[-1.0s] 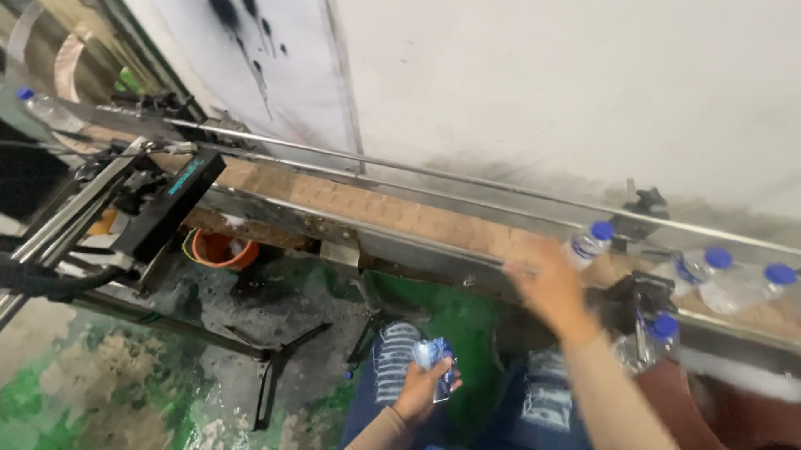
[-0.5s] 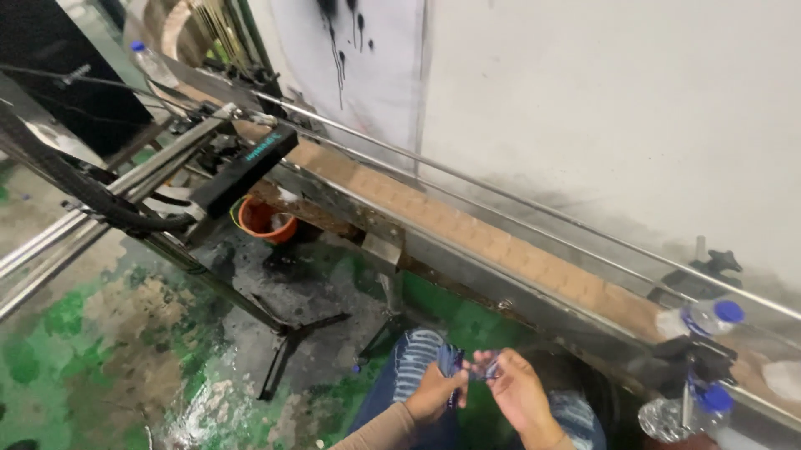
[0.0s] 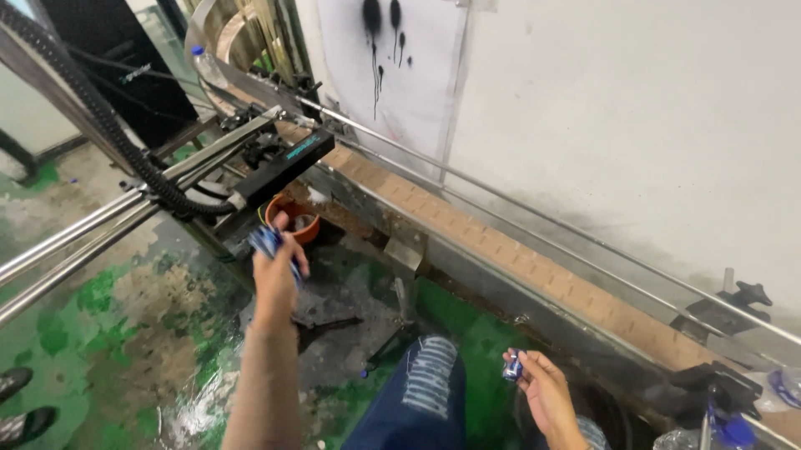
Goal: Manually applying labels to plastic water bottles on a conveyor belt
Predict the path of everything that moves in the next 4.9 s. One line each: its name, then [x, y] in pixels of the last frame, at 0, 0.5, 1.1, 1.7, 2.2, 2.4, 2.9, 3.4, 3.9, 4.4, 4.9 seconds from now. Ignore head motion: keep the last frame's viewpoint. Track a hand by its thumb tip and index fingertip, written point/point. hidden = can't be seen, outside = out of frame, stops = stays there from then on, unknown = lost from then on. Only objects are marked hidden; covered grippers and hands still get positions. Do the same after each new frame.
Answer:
bunch of blue sleeve labels: [275, 247] [231, 210] [232, 208] [435, 366] [455, 406] [458, 412] stops
single blue sleeve label: [512, 366] [511, 369] [501, 371] [548, 334] hidden hidden hidden hidden hidden hidden hidden
left hand: [288, 236]/[283, 218] [241, 195]/[226, 177] [243, 194]/[226, 177] [457, 361]/[453, 365] [469, 387]/[473, 407] [459, 417]/[473, 413] [465, 407]/[480, 414] [471, 416]/[476, 417] stops
right hand: [521, 354]/[521, 361] [517, 360]/[513, 362] [505, 362]/[502, 365] [539, 352]/[547, 335] [702, 322]/[743, 313] [687, 325]/[726, 309] [693, 325]/[729, 313] [692, 323]/[726, 311] [693, 324]/[729, 311] [694, 326]/[724, 312] [695, 326]/[720, 314]

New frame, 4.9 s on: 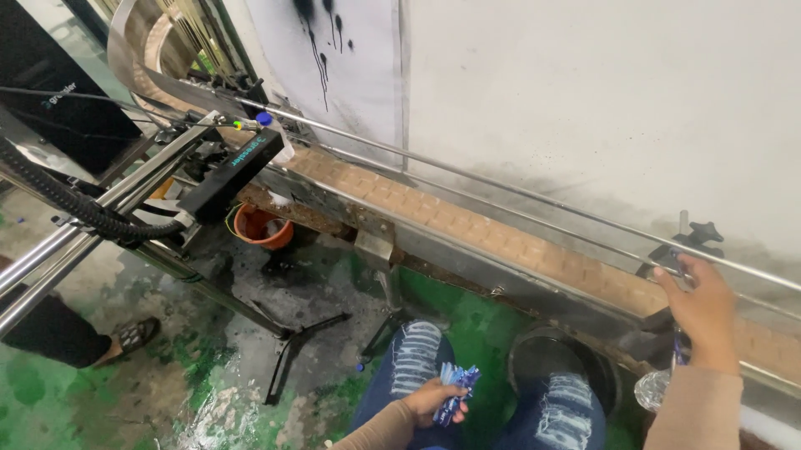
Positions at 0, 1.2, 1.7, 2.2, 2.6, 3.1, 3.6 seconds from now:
bunch of blue sleeve labels: [456, 389] [453, 389] [453, 391] [445, 386] [463, 413] [496, 447] [496, 444]
single blue sleeve label: hidden [373, 155] [480, 212] [620, 286] [768, 365] stops
clear water bottle with blue cap: [275, 138] [354, 168] [397, 190] [498, 236] [771, 363] stops
left hand: [467, 392]/[466, 393] [464, 389]/[467, 397] [464, 390]/[467, 399] [455, 386]/[461, 392] [471, 416]/[473, 427] outside outside
right hand: [657, 270]/[679, 255] [350, 153]/[353, 154] [390, 180]/[381, 167] [493, 216]/[492, 225] [580, 368]/[594, 337] [531, 441]/[531, 415] outside/[539, 413]

